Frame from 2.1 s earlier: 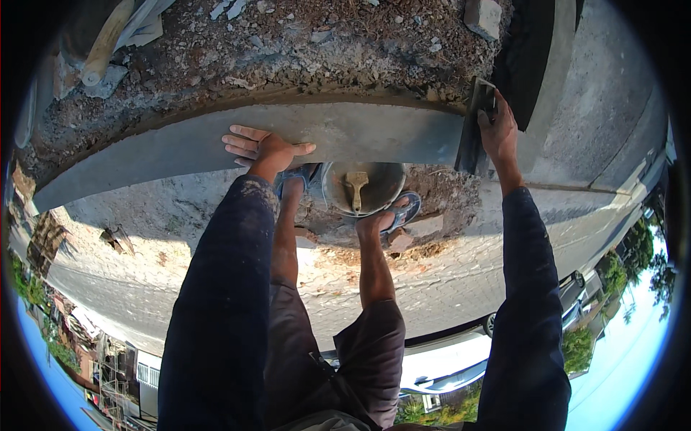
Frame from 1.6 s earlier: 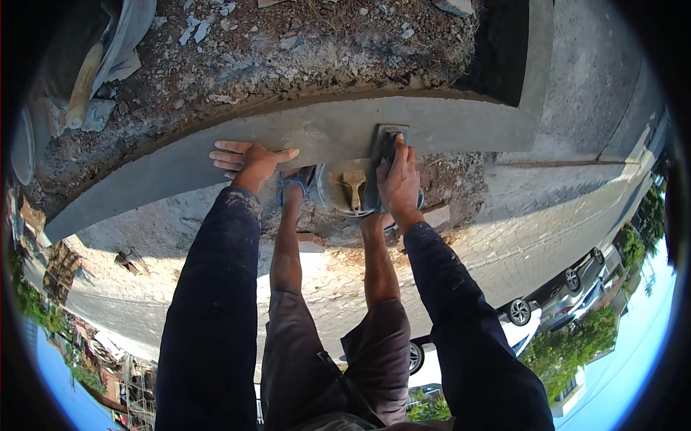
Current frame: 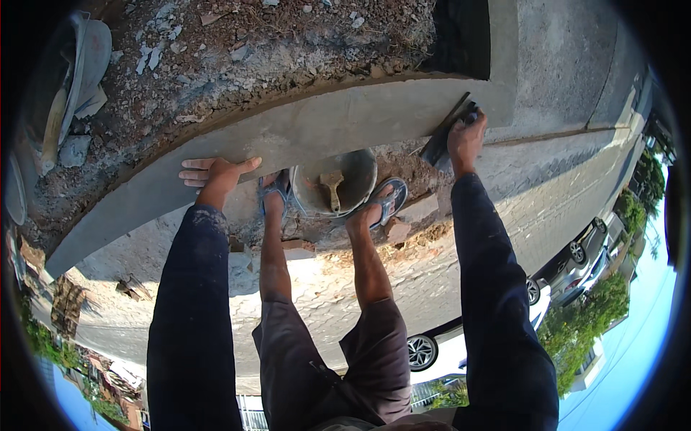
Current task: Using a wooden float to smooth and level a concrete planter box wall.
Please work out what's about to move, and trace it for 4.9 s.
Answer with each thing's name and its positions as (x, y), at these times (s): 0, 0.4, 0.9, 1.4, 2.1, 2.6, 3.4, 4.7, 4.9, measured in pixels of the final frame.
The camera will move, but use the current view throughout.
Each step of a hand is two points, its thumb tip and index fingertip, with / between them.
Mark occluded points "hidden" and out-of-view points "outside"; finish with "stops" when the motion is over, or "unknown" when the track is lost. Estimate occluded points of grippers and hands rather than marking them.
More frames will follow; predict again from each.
rectangular wooden float: (447, 134) (480, 88) (365, 100) (436, 82) (463, 74) (437, 146) (371, 157) (436, 70) (478, 75)
right hand: (450, 110)/(467, 92) (467, 70)/(463, 61) (350, 72)/(345, 65) (424, 67)/(418, 59) (458, 58)/(461, 35) (450, 131)/(466, 110) (388, 144)/(391, 114) (417, 61)/(410, 56) (463, 69)/(460, 69)

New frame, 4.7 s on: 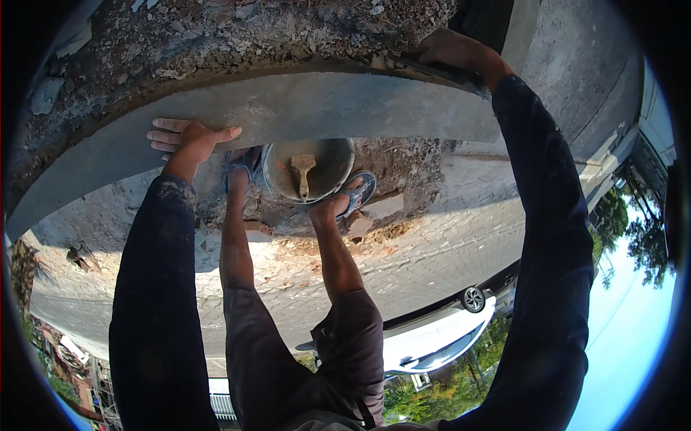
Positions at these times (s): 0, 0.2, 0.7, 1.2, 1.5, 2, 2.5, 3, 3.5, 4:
rectangular wooden float: (445, 75) (482, 91) (410, 83) (393, 76) (373, 184) (321, 163) (324, 151) (345, 169) (290, 151) (288, 113)
left hand: (240, 128)/(203, 127) (245, 127)/(210, 126) (247, 132)/(230, 122) (261, 119)/(180, 115) (260, 113)/(180, 112) (261, 113)/(179, 108) (254, 110)/(214, 96) (211, 107)/(147, 113) (142, 115)/(112, 133) (151, 120)/(115, 131)
right hand: (429, 62)/(422, 56) (469, 81)/(465, 80) (384, 70)/(379, 59) (361, 66)/(345, 57) (353, 181)/(337, 169) (327, 158)/(318, 148) (313, 150)/(306, 136) (334, 167)/(319, 148) (315, 155)/(278, 141) (303, 109)/(261, 95)

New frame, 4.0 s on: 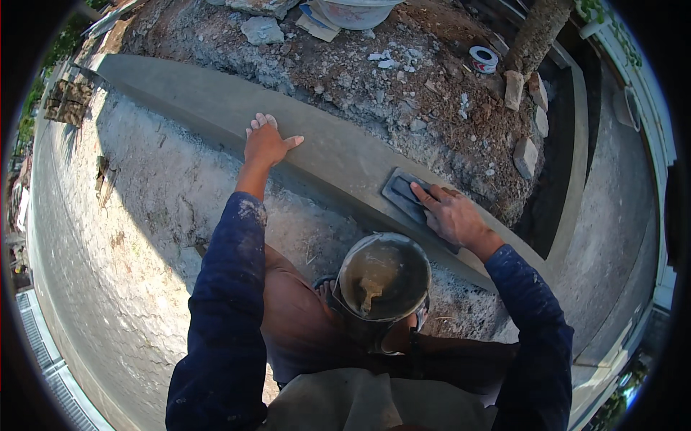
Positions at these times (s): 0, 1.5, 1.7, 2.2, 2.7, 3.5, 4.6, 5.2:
rectangular wooden float: (419, 205) (384, 131) (409, 159) (378, 146) (364, 178) (363, 147) (462, 219) (443, 212)
left hand: (301, 137)/(266, 116) (307, 153)/(264, 121) (307, 155)/(262, 121) (302, 152)/(268, 127) (308, 151)/(264, 117) (297, 147)/(267, 117) (279, 145)/(253, 115) (276, 140)/(252, 112)
right hand: (429, 209)/(412, 176) (389, 124)/(374, 115) (410, 155)/(399, 145) (393, 151)/(376, 122) (374, 182)/(359, 149) (370, 157)/(359, 122) (470, 233)/(476, 201) (452, 225)/(461, 195)

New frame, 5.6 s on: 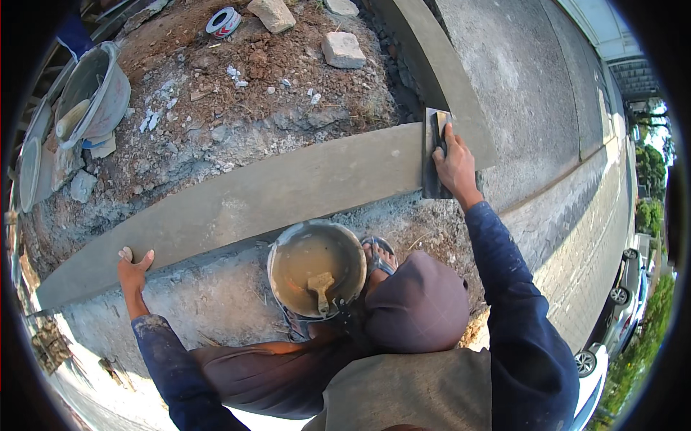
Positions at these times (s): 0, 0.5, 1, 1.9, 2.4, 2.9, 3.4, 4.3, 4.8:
rectangular wooden float: (436, 153) (481, 160) (470, 153) (442, 116) (299, 169) (384, 122) (348, 300) (283, 265) (126, 254)
left hand: (151, 252)/(126, 248) (150, 252)/(125, 249) (128, 236)/(117, 246) (130, 247)/(121, 256) (133, 238)/(123, 253) (135, 233)/(125, 250) (132, 236)/(120, 252) (118, 247)/(114, 257) (85, 271)/(77, 278)
right hand: (440, 151)/(449, 125) (483, 158)/(490, 131) (477, 149)/(487, 126) (432, 112)/(435, 116) (278, 164)/(295, 162) (367, 121)/(371, 116) (344, 287)/(345, 272) (288, 259)/(281, 217) (138, 255)/(114, 238)

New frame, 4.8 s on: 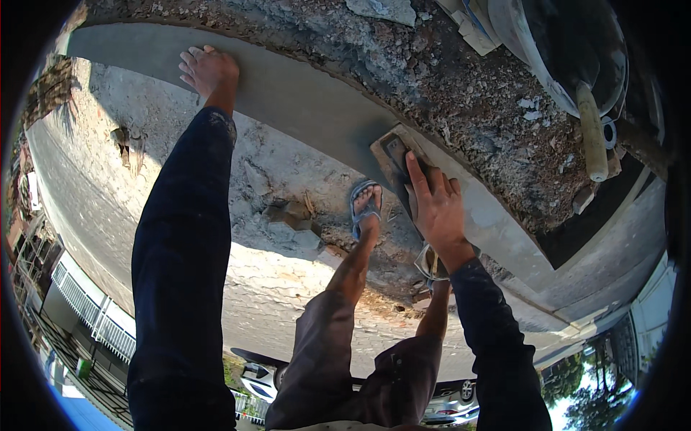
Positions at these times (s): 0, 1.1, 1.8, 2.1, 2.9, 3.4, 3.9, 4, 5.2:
rectangular wooden float: (408, 178) (468, 222) (431, 161) (445, 165) (418, 122) (417, 112) (410, 105) (303, 45) (256, 34)
left hand: (217, 53)/(189, 51) (207, 45)/(186, 51) (206, 44)/(184, 51) (208, 43)/(185, 51) (210, 45)/(187, 51) stops
right hand: (416, 188)/(411, 150) (462, 222)/(481, 196) (434, 145)/(433, 119) (440, 149)/(434, 128) (405, 100)/(400, 87) (394, 92)/(393, 88) (375, 81)/(380, 77) (277, 27)/(281, 24) (230, 21)/(241, 24)

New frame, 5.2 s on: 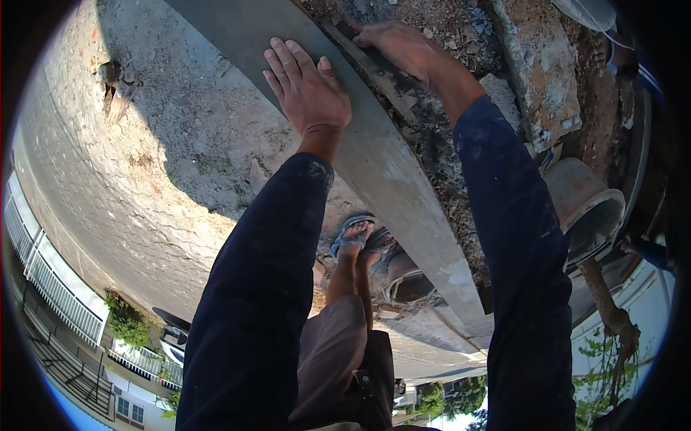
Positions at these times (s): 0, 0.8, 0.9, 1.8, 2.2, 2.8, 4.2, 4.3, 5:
rectangular wooden float: (378, 78) (465, 243) (448, 200) (475, 273) (480, 295) (478, 291) (381, 248) (382, 252) (439, 257)
right hand: (365, 46)/(359, 45) (460, 219)/(457, 207) (453, 198)/(448, 181) (475, 260)/(473, 247) (476, 278)/(476, 268) (478, 279)/(475, 278) (379, 252)/(417, 241) (372, 257)/(412, 246) (431, 259)/(461, 264)

